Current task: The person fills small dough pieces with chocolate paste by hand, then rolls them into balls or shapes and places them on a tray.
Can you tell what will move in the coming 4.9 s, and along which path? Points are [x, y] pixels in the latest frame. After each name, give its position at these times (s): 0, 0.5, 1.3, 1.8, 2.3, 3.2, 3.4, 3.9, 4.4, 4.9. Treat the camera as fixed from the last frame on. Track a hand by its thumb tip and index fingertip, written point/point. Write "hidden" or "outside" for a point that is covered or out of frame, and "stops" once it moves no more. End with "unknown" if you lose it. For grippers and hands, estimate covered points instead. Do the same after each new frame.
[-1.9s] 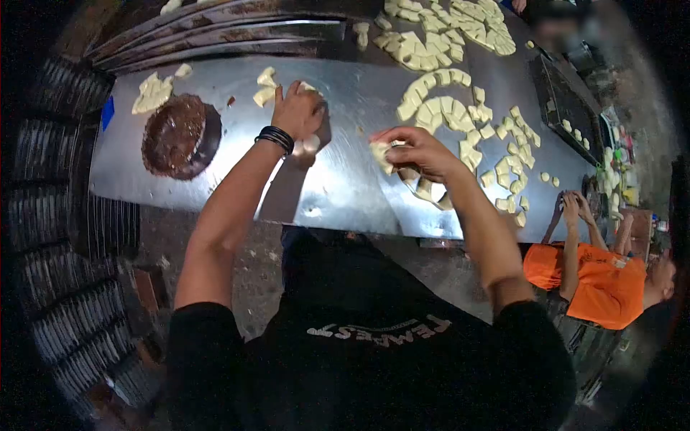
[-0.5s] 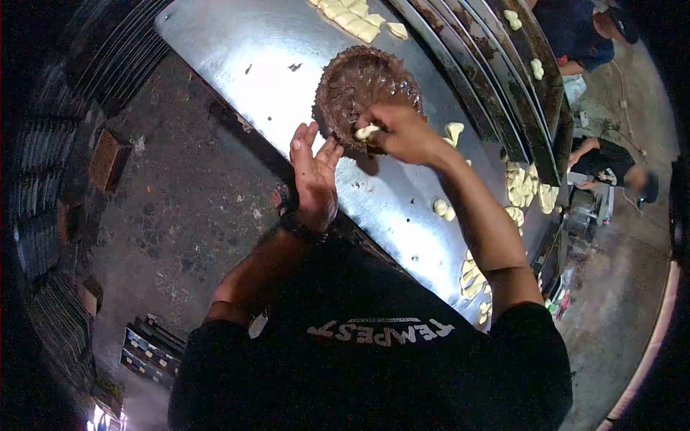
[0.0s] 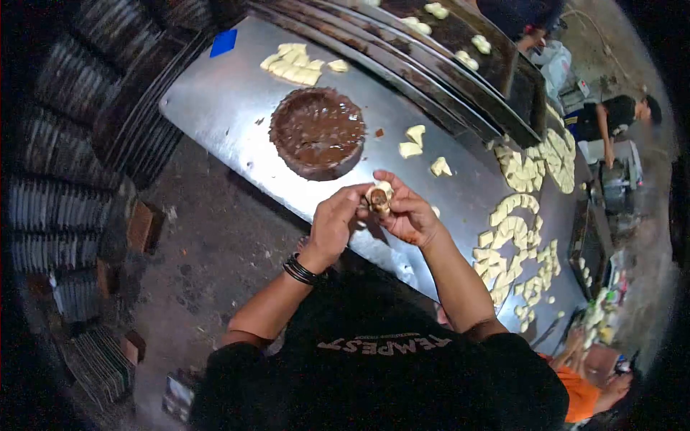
small dough piece: [378, 197] [419, 264] [431, 254] hidden hidden [425, 199] stops
small dough piece: [440, 166] [440, 166] [440, 166] [440, 166] [440, 166] [437, 165] [435, 206] [391, 254] [302, 149] [346, 176]
left hand: [352, 193]/[370, 188] [411, 266]/[417, 262] [398, 242]/[404, 239] [385, 267]/[389, 260] [400, 242]/[405, 237] [403, 200]/[407, 200] [419, 209]/[413, 201] [377, 218]/[379, 205] [251, 175]/[278, 164] [295, 170]/[316, 160]
right hand: [390, 203]/[375, 174] [434, 267]/[430, 250] [428, 264]/[430, 263] [447, 239]/[449, 236] [450, 258]/[454, 252] [436, 170]/[442, 163] [437, 208]/[439, 197] [397, 260]/[378, 226] [312, 151]/[300, 144] [362, 172]/[343, 153]

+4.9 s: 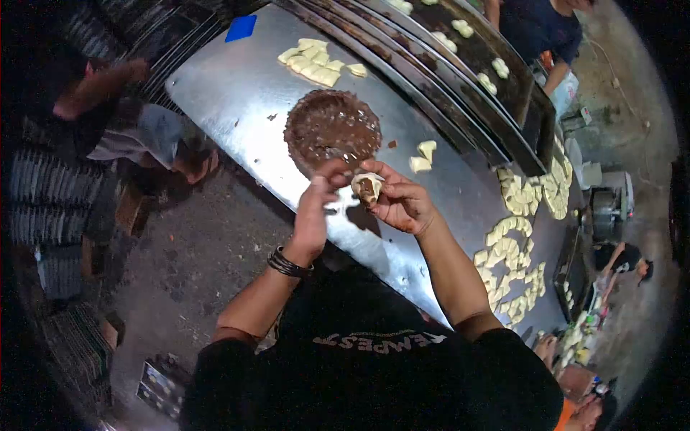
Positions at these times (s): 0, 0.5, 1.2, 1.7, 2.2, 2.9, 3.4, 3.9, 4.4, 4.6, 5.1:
small dough piece: [367, 189] [420, 279] [434, 276] hidden hidden hidden [433, 217] [450, 225] hidden hidden hidden
left hand: [318, 178]/[337, 169] [416, 271]/[420, 268] [414, 281]/[417, 279] [412, 285]/[416, 281] [402, 279]/[406, 275] [434, 184]/[432, 199] [433, 194]/[426, 208] [425, 197]/[424, 207] [427, 203]/[425, 207] [426, 202]/[424, 208] [425, 199]/[421, 203]
right hand: [385, 188]/[366, 166] [437, 283]/[432, 267] [434, 295]/[432, 289] [429, 289]/[428, 285] [453, 276]/[453, 271] [449, 206]/[450, 209] [435, 228]/[440, 207] [460, 224]/[455, 219] [448, 267]/[452, 265] [438, 280]/[440, 275] [456, 280]/[458, 277]

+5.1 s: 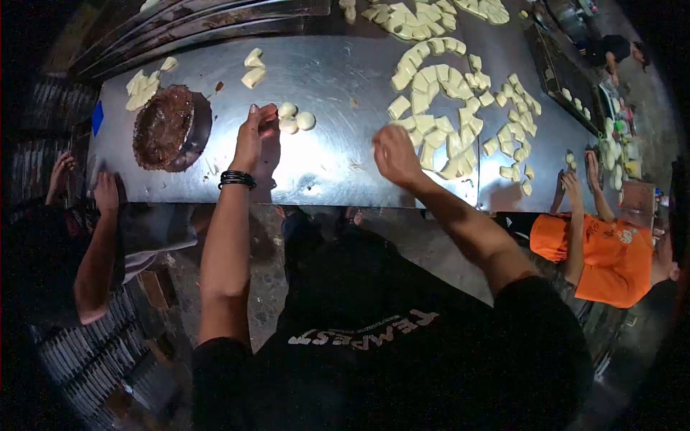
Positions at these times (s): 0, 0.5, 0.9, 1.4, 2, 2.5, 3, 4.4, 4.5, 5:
small dough piece: [287, 111] [287, 111] [288, 114] [252, 106] [108, 7] [119, 19] stops
small dough piece: hidden [348, 124] [308, 114] [266, 103] outside [125, 16] stops
round dough ball: [288, 125] [288, 125] [288, 128] [253, 121] [104, 16] [114, 27] stops
round dough ball: [305, 121] [305, 121] [287, 120] [264, 120] [110, 12] [120, 24] stops
bunch of cut dough pieces: [442, 145] [442, 145] [442, 145] [442, 145] [442, 145] [442, 145] [442, 145] [437, 142] [438, 144] [402, 140]
left hand: [253, 105]/[273, 107] [254, 91]/[279, 100] [262, 85]/[287, 109] [183, 136]/[208, 125] [128, 212]/[148, 204] [116, 174]/[147, 163] [347, 149]/[347, 144] [418, 137]/[411, 133] [426, 139]/[420, 135] [366, 115]/[388, 115]
right hand: [374, 152]/[373, 147] [331, 109]/[336, 110] [288, 120]/[294, 110] [235, 112]/[244, 100] [96, 12]/[107, 9] outside [472, 171]/[475, 160] [456, 153]/[467, 130] [452, 156]/[462, 131] [427, 129]/[407, 116]

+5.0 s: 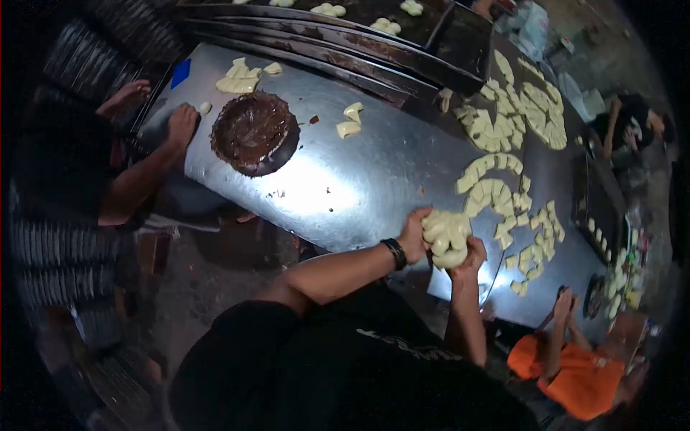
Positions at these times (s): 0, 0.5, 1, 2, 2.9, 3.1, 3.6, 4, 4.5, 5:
bunch of cut dough pieces: [446, 237] [405, 126] stops
small dough piece: hidden [374, 130] [379, 115] stops
small dough piece: hidden hidden hidden [420, 217] [272, 146] [273, 133] [275, 101] [264, 110] [251, 120] [246, 127]
left hand: [428, 207]/[445, 214] [365, 130]/[360, 122] [391, 131]/[383, 109] [410, 201]/[406, 193] [231, 192]/[246, 185] [226, 202]/[241, 198] [229, 223]/[244, 214] [226, 214]/[232, 211] [211, 219]/[219, 218] [209, 211]/[216, 208]
right hand: [471, 236]/[458, 218] [445, 183]/[450, 175] [469, 226]/[477, 220] [424, 223]/[427, 208] [278, 152]/[266, 147] [275, 131]/[258, 129] [281, 102]/[271, 93] [259, 106]/[250, 98] [250, 119]/[246, 118] [251, 124]/[246, 122]

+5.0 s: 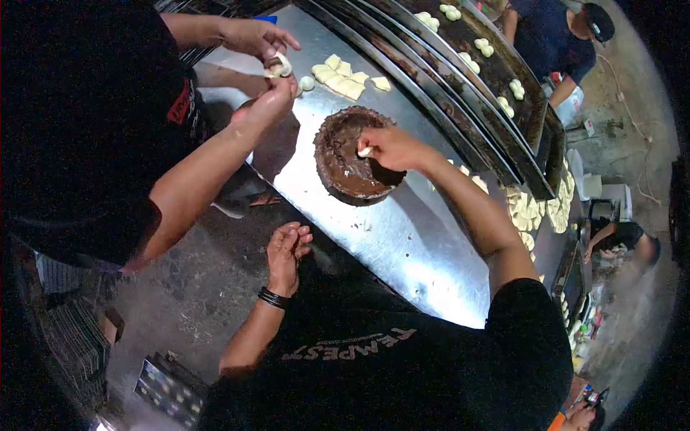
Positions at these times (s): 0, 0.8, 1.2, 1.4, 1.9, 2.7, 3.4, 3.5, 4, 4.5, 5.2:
small dough piece: [365, 151] [353, 143] [373, 146] [369, 169] [393, 129] [426, 269] [456, 282] [460, 281] [440, 270] [449, 273] hidden
left hand: [292, 229]/[296, 226] [276, 227]/[282, 222] [280, 219]/[285, 214] [283, 221]/[288, 218] [313, 246]/[318, 240] [431, 265]/[434, 264] [469, 283]/[469, 281] [470, 286]/[470, 282] [455, 282]/[457, 276] [452, 280]/[456, 274] [415, 303]/[416, 296]
right hand: [373, 151]/[366, 145] [362, 144]/[353, 136] [373, 153]/[369, 147] [369, 171]/[366, 164] [404, 142]/[398, 124] [444, 284]/[441, 270] [472, 285]/[474, 276] [487, 286]/[485, 275] [457, 289]/[462, 275] [463, 283]/[464, 279] [462, 298]/[463, 295]

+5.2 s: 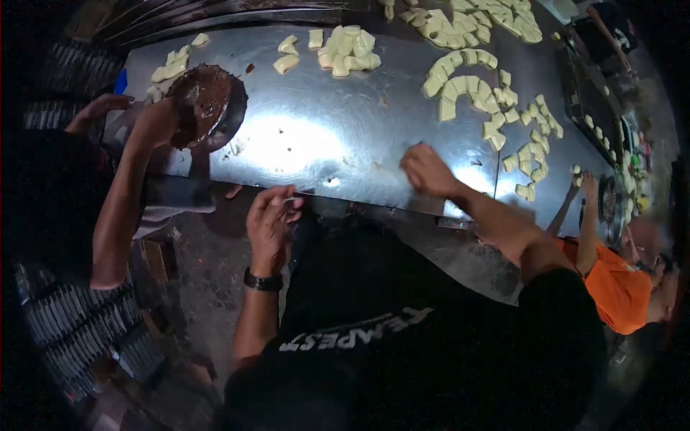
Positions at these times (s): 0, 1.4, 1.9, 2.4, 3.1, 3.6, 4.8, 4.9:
small dough piece: hidden [359, 63] [413, 185] [480, 159] [370, 161] [191, 129] [307, 170] [308, 172]
small dough piece: hidden hidden [397, 188] [384, 169] [301, 99] stops
left hand: [276, 197]/[285, 188] [242, 171]/[250, 165] [403, 205]/[394, 184] [387, 175]/[387, 158] [348, 133]/[341, 123] [188, 178]/[208, 159] [287, 173]/[291, 167] [286, 175]/[291, 169]
right hand: [405, 162]/[403, 157] [373, 73]/[364, 56] [413, 190]/[407, 169] [485, 164]/[482, 148] [371, 167]/[366, 137] [208, 137]/[193, 136] [325, 172]/[307, 156] [328, 171]/[315, 158]

